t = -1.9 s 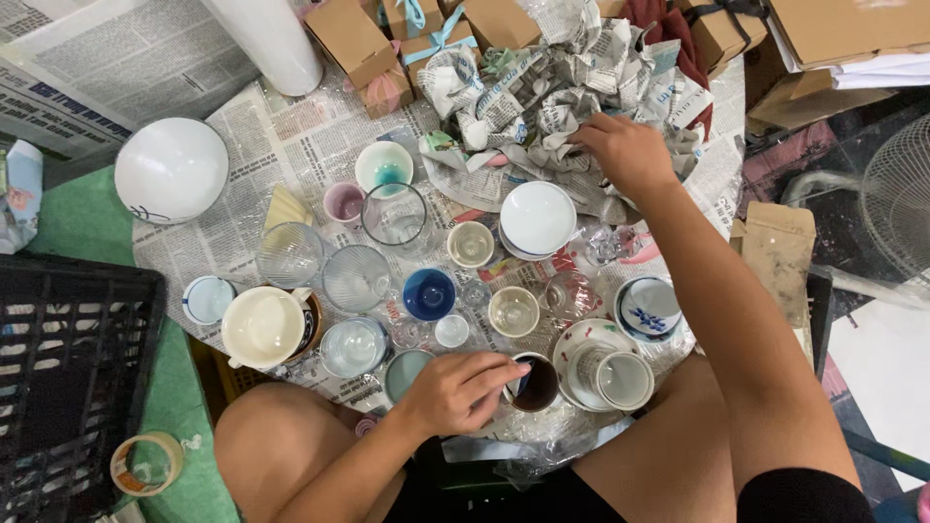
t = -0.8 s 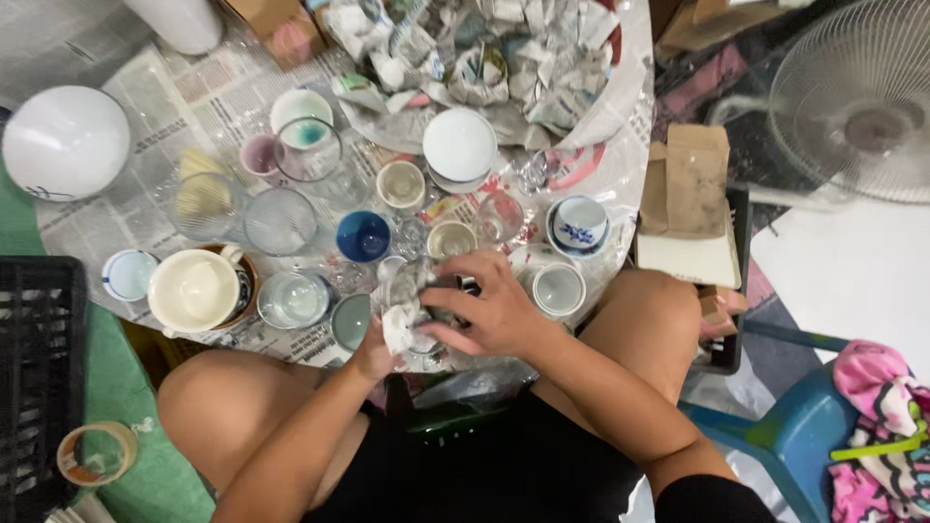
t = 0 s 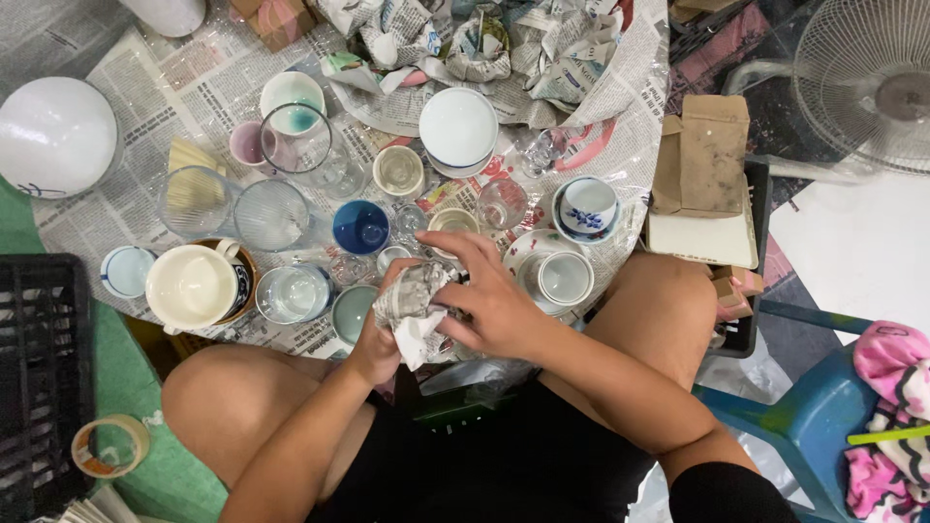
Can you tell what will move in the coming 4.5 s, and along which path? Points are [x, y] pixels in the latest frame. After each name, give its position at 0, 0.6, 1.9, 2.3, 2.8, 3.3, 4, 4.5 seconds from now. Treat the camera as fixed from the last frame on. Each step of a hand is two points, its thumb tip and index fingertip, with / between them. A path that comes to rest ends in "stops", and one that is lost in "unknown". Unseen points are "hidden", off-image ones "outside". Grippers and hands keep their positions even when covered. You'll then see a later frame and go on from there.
newspaper wrapping sheet: [416, 305] [386, 291] [406, 292] [406, 286] [466, 343] [466, 336] [432, 315] [441, 292]
tan cup with white interior: hidden hidden [446, 301] [552, 250] [662, 138] [620, 144] [605, 148] [605, 148]
left hand: [382, 338]/[423, 269] [339, 291]/[392, 268] [377, 278]/[387, 254] [346, 262]/[357, 247] [415, 289]/[430, 259] [420, 292]/[435, 262] [382, 279]/[401, 256] [419, 304]/[366, 230]
right hand: [436, 328]/[437, 305] [435, 365]/[424, 359] [455, 316]/[440, 290] [605, 221]/[560, 209] [648, 150]/[657, 143] [606, 160]/[614, 163] [462, 333]/[452, 224] [462, 239]/[491, 189]

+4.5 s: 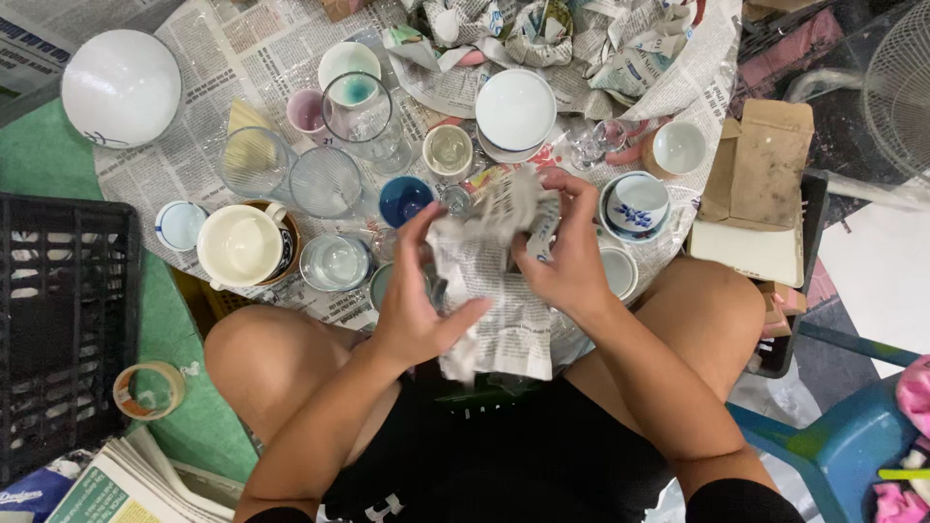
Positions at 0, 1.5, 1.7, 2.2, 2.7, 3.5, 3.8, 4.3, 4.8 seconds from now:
newspaper wrapping sheet: [494, 283] [459, 243] [472, 262] [472, 272] [451, 254] [435, 238] [439, 246] [433, 275] [448, 284]
left hand: [472, 292]/[428, 214] [397, 233]/[399, 225] [404, 235]/[402, 225] [396, 243]/[401, 240] [379, 230]/[379, 231] [345, 225]/[354, 222] [310, 254]/[315, 195] [395, 266]/[393, 246] [410, 276]/[407, 264]
right hand: [515, 233]/[552, 185] [535, 221]/[534, 230] [540, 223]/[534, 215] [543, 210]/[556, 183] [546, 216]/[542, 185] [520, 236]/[534, 227] [524, 242]/[547, 182] [488, 278]/[490, 246] [497, 245]/[499, 231]

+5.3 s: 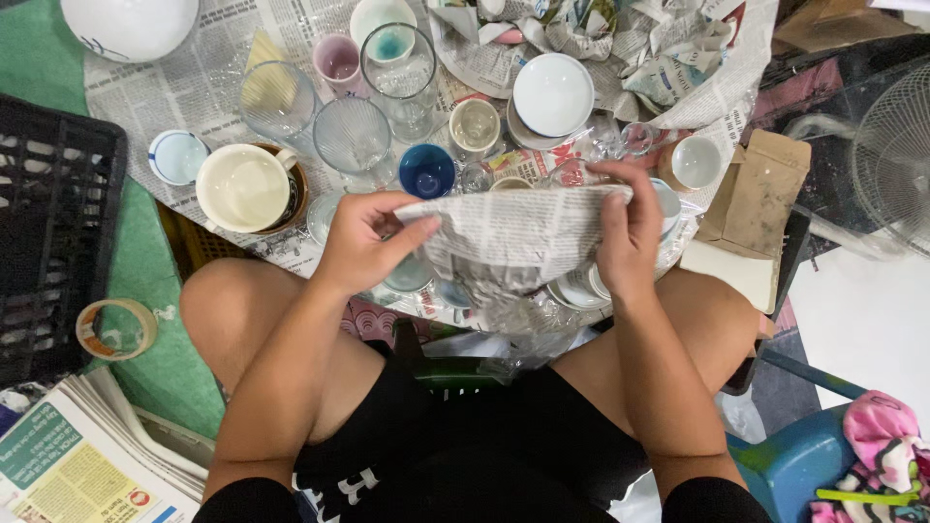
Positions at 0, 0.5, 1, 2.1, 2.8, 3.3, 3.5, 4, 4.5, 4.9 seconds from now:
newspaper wrapping sheet: [511, 240] [476, 205] [468, 193] [471, 225] [482, 259] [496, 290] [489, 281] [500, 285] [506, 288] [526, 276]
left hand: [430, 225]/[431, 215] [413, 193]/[416, 187] [403, 191]/[391, 167] [376, 190]/[377, 168] [447, 252]/[446, 214] [472, 277]/[469, 258] [460, 261]/[454, 248] [445, 251]/[442, 248] [472, 260]/[468, 255] [436, 250]/[429, 247]
right hand: [598, 191]/[603, 171] [555, 204]/[556, 200] [540, 217]/[540, 193] [548, 215]/[538, 199] [531, 264]/[557, 259] [518, 261]/[520, 223] [544, 239]/[552, 235] [556, 218]/[563, 208] [551, 227]/[558, 216] [584, 212]/[594, 200]

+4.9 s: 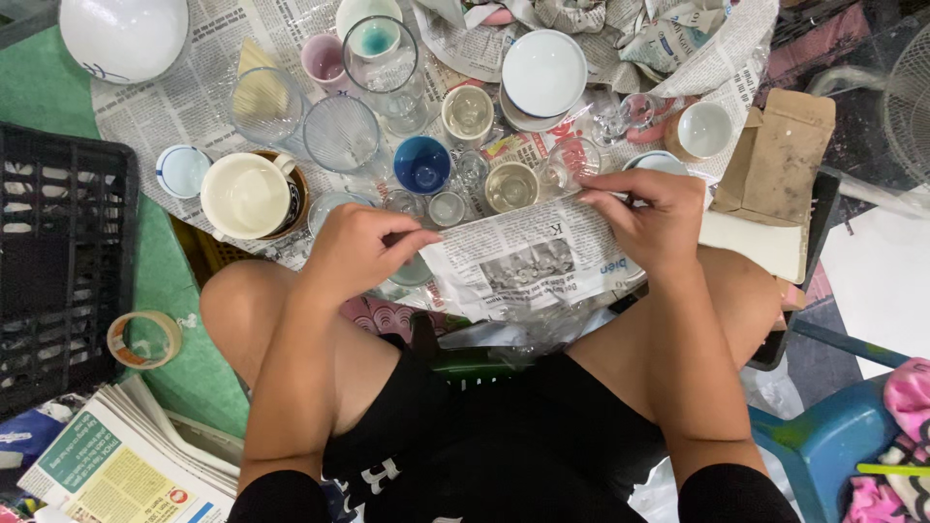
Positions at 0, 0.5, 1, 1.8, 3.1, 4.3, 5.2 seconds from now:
newspaper wrapping sheet: [526, 261] [508, 281] [521, 271] [507, 194] [497, 222] [500, 287] [500, 230]
left hand: [432, 240]/[426, 236] [486, 241]/[477, 223] [468, 240]/[461, 232] [464, 215]/[460, 211] [413, 214]/[440, 211] [485, 266]/[484, 247] [461, 220]/[467, 203]
right hand: [583, 192]/[593, 179] [526, 229]/[532, 214] [567, 187]/[571, 177] [552, 213]/[567, 157] [537, 208]/[536, 163] [518, 242]/[509, 219] [532, 218]/[528, 194]

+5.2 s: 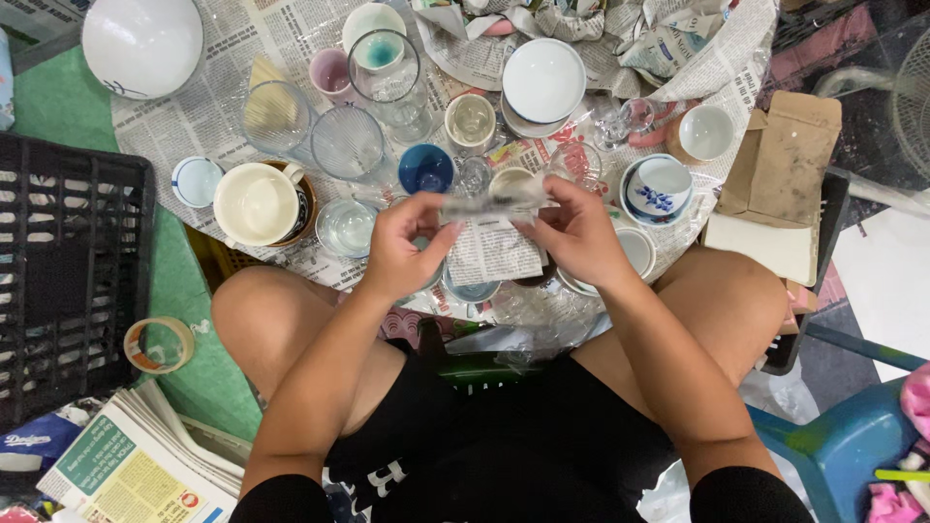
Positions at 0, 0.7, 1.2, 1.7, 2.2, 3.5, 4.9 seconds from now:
left hand: [455, 230]/[460, 212] [432, 247]/[462, 239] [465, 228]/[464, 216] [471, 244]/[470, 225] [462, 233]/[458, 215] [463, 222]/[466, 210] [452, 254]/[467, 212]
right hand: [525, 226]/[520, 203] [512, 228]/[511, 200] [503, 229]/[504, 221] [501, 240]/[502, 220] [508, 234]/[518, 232] [501, 231]/[495, 220] [508, 236]/[495, 213]

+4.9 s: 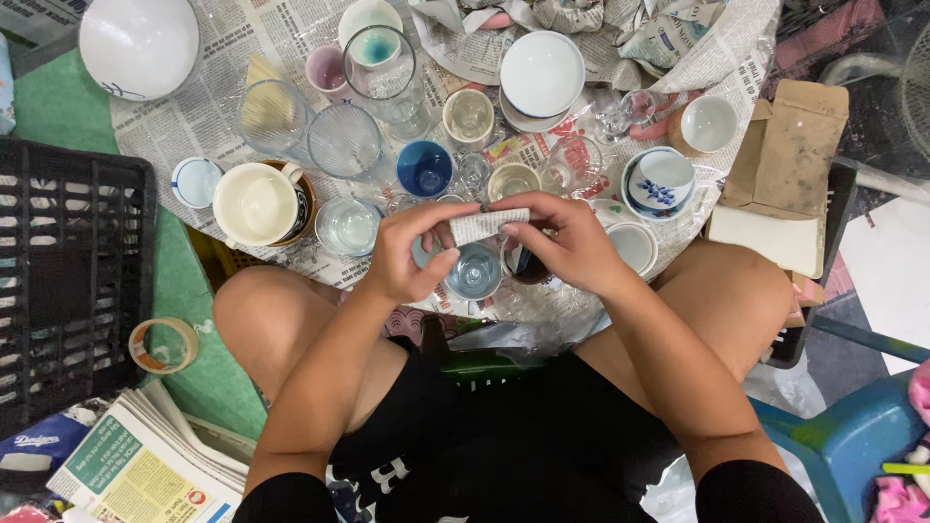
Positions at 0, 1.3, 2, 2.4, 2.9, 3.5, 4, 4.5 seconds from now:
newspaper wrapping sheet: [487, 225] [442, 231] outside hidden hidden hidden hidden hidden
newspaper-wrapped bundle: [570, 12] [570, 12] [570, 12] [570, 12] [570, 12] [570, 12] [545, 6] outside
left hand: [452, 250]/[467, 208] [422, 239]/[426, 219] outside outside outside [467, 249]/[480, 224] [469, 258]/[480, 230] [464, 259]/[470, 220]
right hand: [508, 232]/[496, 209] [486, 264]/[472, 217] [347, 377]/[310, 341] [328, 387]/[293, 354] [349, 373]/[320, 354] [600, 115]/[597, 81] [568, 47]/[562, 18] [578, 10]/outside

